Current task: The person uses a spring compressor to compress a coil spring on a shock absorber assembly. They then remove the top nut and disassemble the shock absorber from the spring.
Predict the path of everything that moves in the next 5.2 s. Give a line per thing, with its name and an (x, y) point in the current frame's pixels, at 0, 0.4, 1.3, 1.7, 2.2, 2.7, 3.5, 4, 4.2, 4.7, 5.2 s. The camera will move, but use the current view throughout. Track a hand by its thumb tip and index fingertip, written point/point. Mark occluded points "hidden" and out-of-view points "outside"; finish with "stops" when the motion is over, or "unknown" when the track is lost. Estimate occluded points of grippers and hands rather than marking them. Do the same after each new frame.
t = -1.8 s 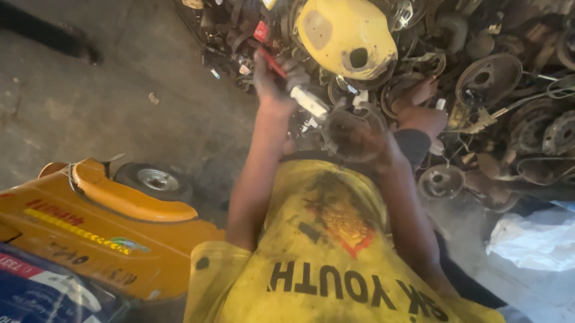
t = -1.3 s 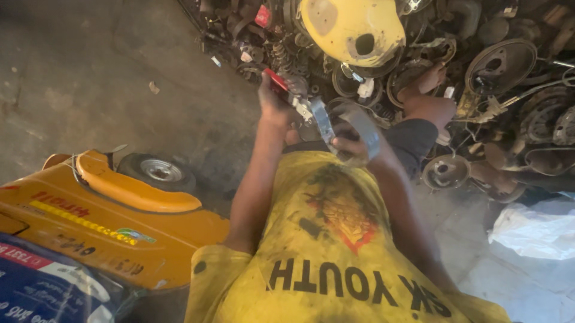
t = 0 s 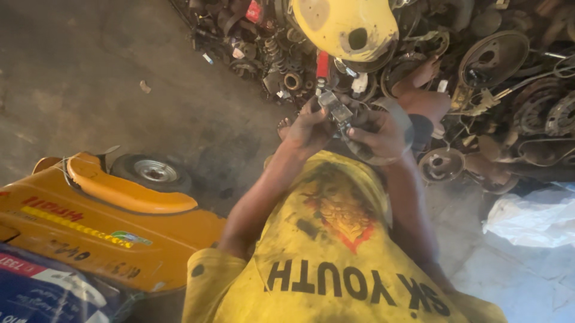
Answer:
red-handled metal band wrench: (331, 102) (333, 96) (367, 66) (383, 77) (368, 104) (388, 126) (380, 142) (385, 138) (391, 115) (370, 102) (378, 94)
left hand: (325, 109)/(337, 92) (330, 103)/(339, 84) (381, 106)/(382, 64) (400, 128)/(399, 80) (385, 128)/(378, 93) (414, 156)/(398, 107) (401, 163)/(385, 127) (415, 154)/(402, 117) (413, 122)/(414, 95) (394, 94)/(394, 88) (376, 113)/(385, 87)
right hand: (351, 131)/(352, 129) (357, 127)/(353, 126) (398, 116)/(387, 117) (395, 135)/(378, 137) (396, 149)/(448, 144) (401, 164)/(443, 156) (398, 172)/(434, 164) (399, 166)/(431, 163) (384, 169)/(414, 158) (435, 140)/(408, 121) (413, 129)/(420, 126)

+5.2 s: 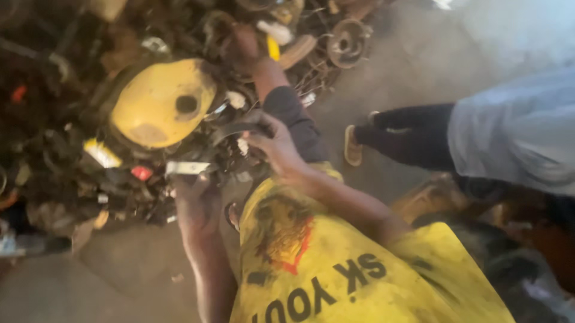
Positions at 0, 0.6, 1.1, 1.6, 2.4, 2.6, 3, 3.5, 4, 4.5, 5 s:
red-handled metal band wrench: (193, 168) (183, 175) (158, 190) (173, 191) (172, 236) (170, 244) (179, 246) (180, 248) (189, 246) stops
left hand: (208, 176)/(193, 154) (209, 178)/(182, 151) (172, 183)/(185, 181) (180, 194)/(192, 190) (157, 270)/(191, 229) (160, 276)/(191, 233) (168, 278)/(191, 241) (172, 271)/(192, 242) (184, 273)/(192, 248) (179, 268)/(194, 239) (178, 262)/(190, 240)
right hand: (243, 138)/(243, 129) (225, 179)/(216, 151) (234, 157)/(223, 148) (235, 170)/(223, 157) (250, 206)/(243, 199) (239, 219)/(234, 208) (239, 214)/(233, 204) (235, 208)/(237, 198) (234, 205)/(246, 196) (236, 198)/(239, 189) (236, 191)/(239, 181)

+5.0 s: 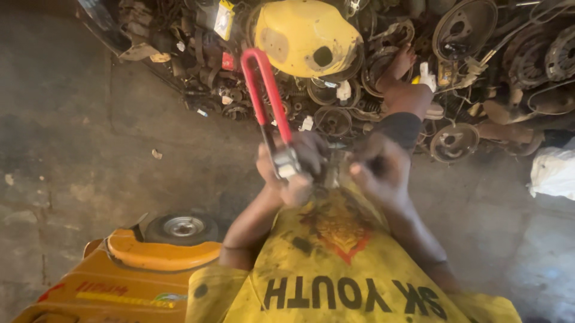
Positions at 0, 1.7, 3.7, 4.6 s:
red-handled metal band wrench: (287, 161) (318, 20) outside outside
left hand: (306, 174)/(311, 165) (304, 17)/(305, 19) outside (309, 39)/(307, 42)
right hand: (353, 165)/(361, 161) (358, 55)/(361, 52) (380, 41)/(380, 39) (353, 31)/(356, 29)

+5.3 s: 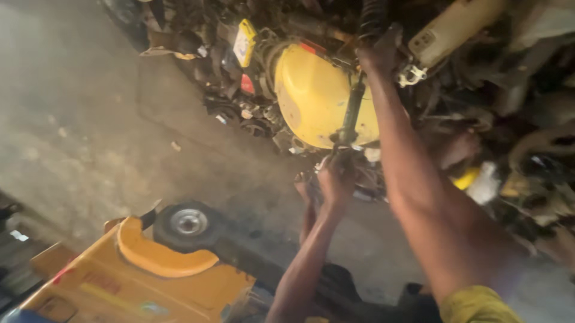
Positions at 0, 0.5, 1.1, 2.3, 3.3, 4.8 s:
shock absorber with coil spring: (363, 65) (350, 109) (336, 194) outside outside outside
left hand: (349, 162)/(350, 152) (325, 214)/(327, 199) (266, 263)/(265, 255) outside outside outside
right hand: (361, 43)/(389, 24) (355, 79)/(358, 71) (349, 176)/(361, 152) outside outside outside

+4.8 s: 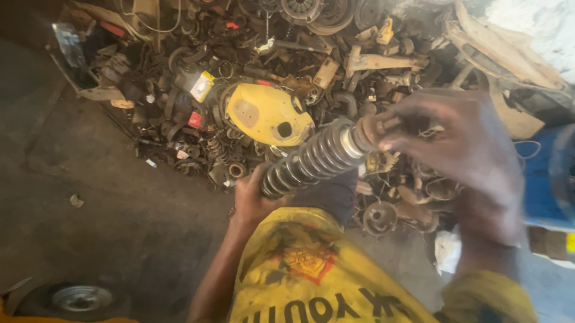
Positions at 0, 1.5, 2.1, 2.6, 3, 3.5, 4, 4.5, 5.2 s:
shock absorber with coil spring: (322, 156) (323, 155) (320, 155) (323, 156) (322, 156) (321, 159) (319, 159) (304, 149) (245, 163)
left hand: (291, 193)/(276, 163) (295, 187)/(275, 159) (294, 189)/(273, 160) (295, 188)/(275, 160) (293, 190)/(273, 162) (291, 190)/(270, 163) (292, 193)/(270, 165) (280, 187)/(255, 163) (258, 196)/(218, 178)
right hand: (388, 138)/(393, 125) (397, 141)/(389, 126) (396, 131)/(388, 118) (392, 135)/(382, 116) (401, 131)/(394, 116) (393, 141)/(384, 125) (390, 141)/(386, 120) (370, 114)/(370, 108) (266, 126)/(259, 93)

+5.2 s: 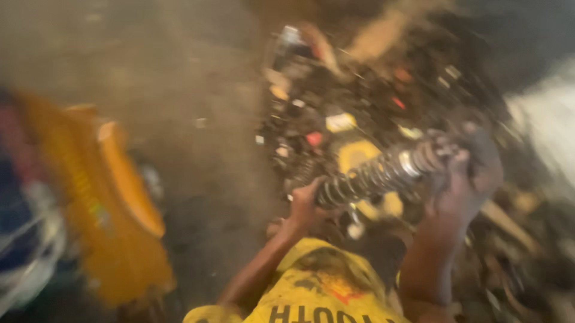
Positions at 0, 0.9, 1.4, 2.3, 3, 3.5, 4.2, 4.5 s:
shock absorber with coil spring: (377, 176) (245, 108) (136, 11) outside outside outside outside outside
left hand: (344, 208)/(326, 176) (253, 151)/(229, 129) (166, 81)/(136, 61) outside outside outside outside outside
right hand: (458, 157)/(457, 138) (277, 43)/(267, 44) outside outside outside outside outside outside

